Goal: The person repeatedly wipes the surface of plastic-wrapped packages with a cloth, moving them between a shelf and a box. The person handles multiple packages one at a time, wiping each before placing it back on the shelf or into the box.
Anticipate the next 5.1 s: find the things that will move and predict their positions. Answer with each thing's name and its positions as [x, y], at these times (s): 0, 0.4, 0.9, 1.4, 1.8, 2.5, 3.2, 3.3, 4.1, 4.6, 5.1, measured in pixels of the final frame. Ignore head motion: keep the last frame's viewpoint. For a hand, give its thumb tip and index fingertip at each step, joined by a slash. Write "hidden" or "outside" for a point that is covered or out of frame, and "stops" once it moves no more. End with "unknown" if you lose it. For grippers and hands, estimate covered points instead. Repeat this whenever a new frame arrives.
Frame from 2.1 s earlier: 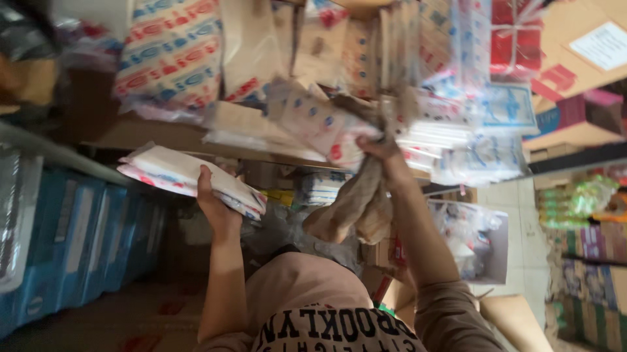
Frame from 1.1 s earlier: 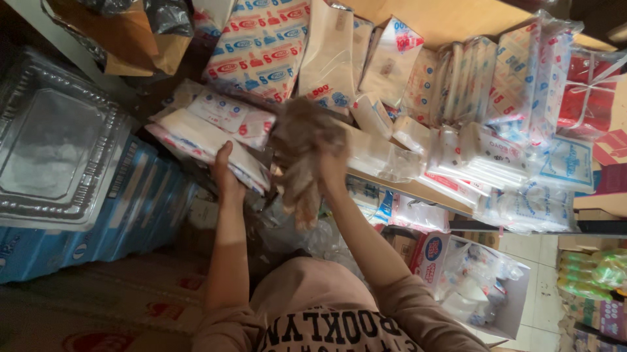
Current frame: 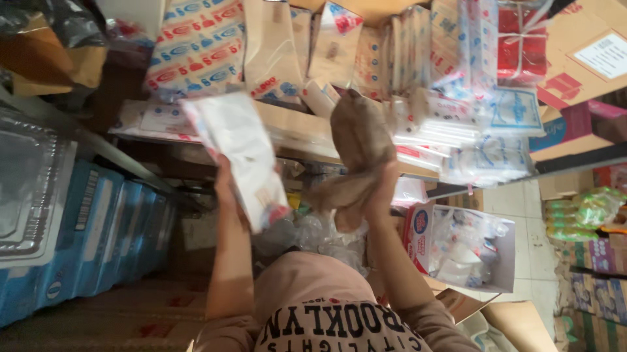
brown wiping cloth: [358, 152] [305, 138] [300, 169] [312, 210] [323, 196] [218, 122] [204, 107] [205, 108] [201, 117] [211, 122] [236, 137]
wide flat pack with red and blue print: [238, 156] [288, 197] [284, 147] [221, 110] [175, 113] [169, 116] [147, 127] [144, 127] [149, 133] [152, 125] [161, 120]
left hand: [217, 160]/[249, 143] [277, 165]/[299, 145] [294, 163]/[306, 143] [222, 143]/[213, 89] [169, 125]/[177, 106] [228, 146]/[213, 136] [222, 141]/[211, 136] [221, 142]/[212, 139] [229, 144]/[209, 137] [221, 150]/[204, 143] [212, 156]/[207, 149]
right hand: [388, 163]/[388, 144] [302, 185]/[295, 158] [303, 212]/[291, 192] [320, 216]/[318, 201] [330, 196]/[330, 181] [238, 131]/[224, 112] [148, 120]/[123, 106] [170, 125]/[144, 114] [156, 133]/[144, 124] [186, 132]/[169, 131] [220, 154]/[198, 139]

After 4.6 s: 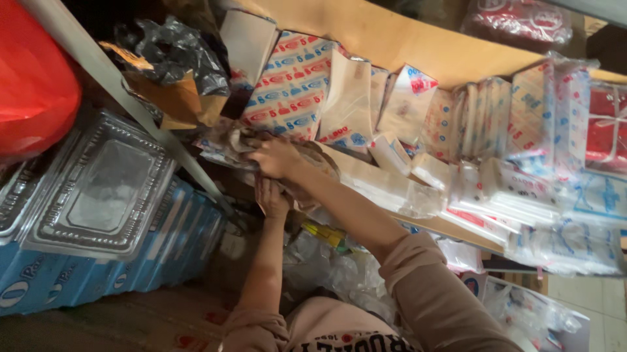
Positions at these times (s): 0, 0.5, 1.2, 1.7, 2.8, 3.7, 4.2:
brown wiping cloth: [284, 156] [308, 176] [353, 222] [412, 324] hidden hidden hidden
wide flat pack with red and blue print: [230, 149] [244, 149] [280, 163] stops
left hand: [287, 183]/[273, 173] [280, 188]/[277, 181] [317, 223]/[322, 221] [387, 283]/[387, 282] [454, 335]/[449, 332] [457, 335]/[453, 309] [426, 339]/[423, 321]
right hand: [261, 161]/[247, 158] [290, 188]/[275, 172] [352, 247]/[346, 229] [432, 296]/[442, 294] outside [455, 348]/[447, 345] [489, 336]/[476, 331]

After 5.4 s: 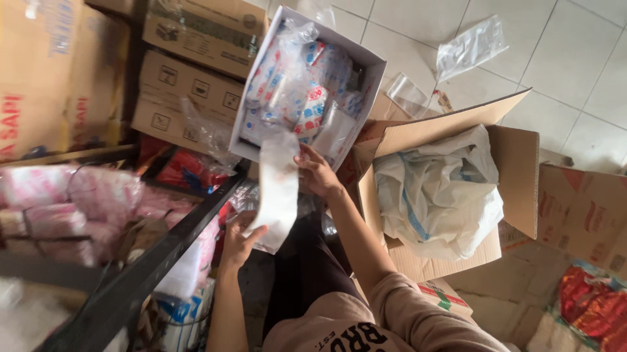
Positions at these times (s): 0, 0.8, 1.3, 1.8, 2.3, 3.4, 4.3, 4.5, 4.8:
long thin pack printed 500: [276, 191] [241, 333] outside outside outside outside outside outside outside
left hand: [265, 228]/[263, 219] outside/[242, 306] outside outside outside outside outside outside outside
right hand: [297, 159]/[295, 144] [249, 322]/[240, 298] outside outside [133, 273]/[92, 258] outside outside outside outside

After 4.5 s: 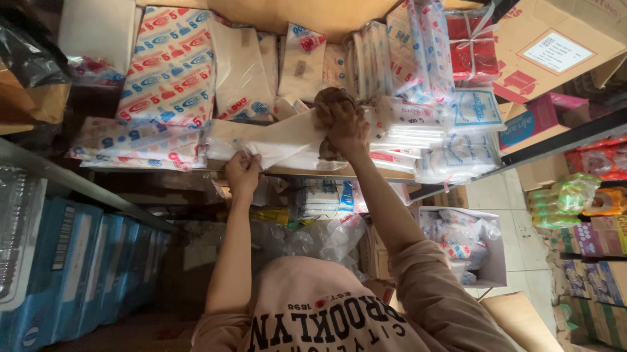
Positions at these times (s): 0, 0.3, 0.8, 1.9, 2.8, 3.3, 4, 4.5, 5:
brown wiping cloth: [335, 115] [293, 123] [336, 116] [297, 121] [349, 137] [327, 144] [331, 161] [345, 118] [353, 134]
long thin pack printed 500: [289, 135] [290, 135] [291, 135] [289, 138] [282, 138] [155, 133] [125, 145] [125, 145] hidden
left hand: [258, 156]/[255, 161] [260, 157]/[256, 159] [256, 154]/[253, 160] [244, 158]/[246, 154] [274, 153]/[252, 150] [101, 129]/[84, 133] [189, 126]/[154, 127] [320, 161]/[308, 149] [415, 207]/[419, 198]
right hand: [327, 127]/[329, 104] [292, 151]/[281, 130] [324, 128]/[322, 114] [295, 156]/[290, 140] [351, 139]/[352, 121] [335, 152]/[335, 132] [335, 176]/[337, 157] [344, 145]/[355, 124] [412, 203]/[411, 195]

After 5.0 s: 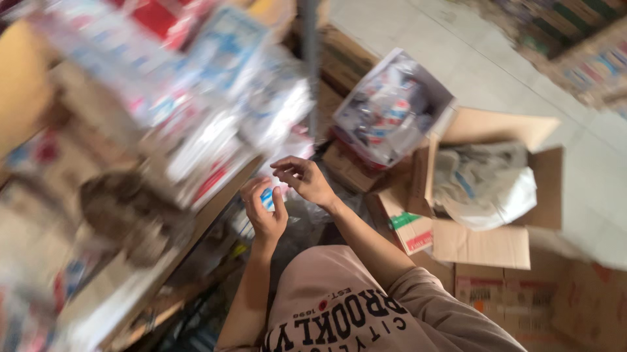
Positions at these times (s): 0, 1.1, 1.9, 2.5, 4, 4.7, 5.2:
brown wiping cloth: [132, 215] hidden hidden hidden [84, 180] outside outside
long thick pack printed 500: hidden [368, 102] [369, 93] [357, 150] [186, 316] [162, 335] outside
left hand: [277, 187]/[268, 181] [372, 163]/[370, 159] [361, 160]/[358, 155] [336, 169]/[323, 171] [195, 321]/[194, 275] [177, 325]/[199, 293] [173, 334]/[192, 300]
right hand: [278, 176]/[273, 167] [377, 130]/[389, 124] [354, 105]/[356, 111] [356, 181]/[354, 181] [130, 165]/[108, 105] outside [141, 342]/outside

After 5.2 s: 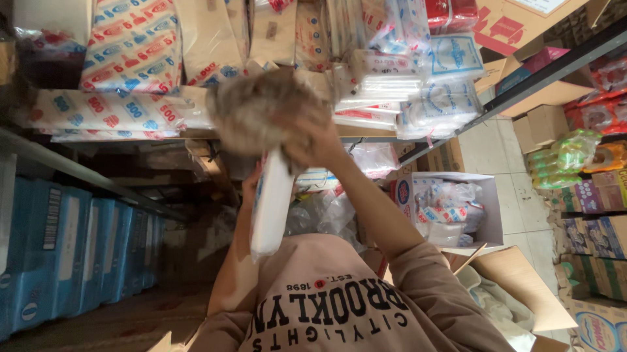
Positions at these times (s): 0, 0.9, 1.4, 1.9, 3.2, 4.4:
brown wiping cloth: [263, 112] [279, 177] [268, 96] [240, 182] [238, 186] [301, 153]
long thick pack printed 500: [274, 181] [261, 139] [286, 170] [245, 133] [239, 133] [242, 86]
left hand: [258, 167]/[286, 161] [247, 156]/[267, 150] [257, 160]/[277, 157] [243, 157]/[259, 143] [232, 160]/[258, 147] [232, 80]/[207, 101]
right hand: [285, 135]/[270, 117] [303, 194]/[297, 171] [288, 131]/[284, 100] [251, 231]/[255, 186] [266, 214]/[249, 203] [324, 181]/[313, 157]

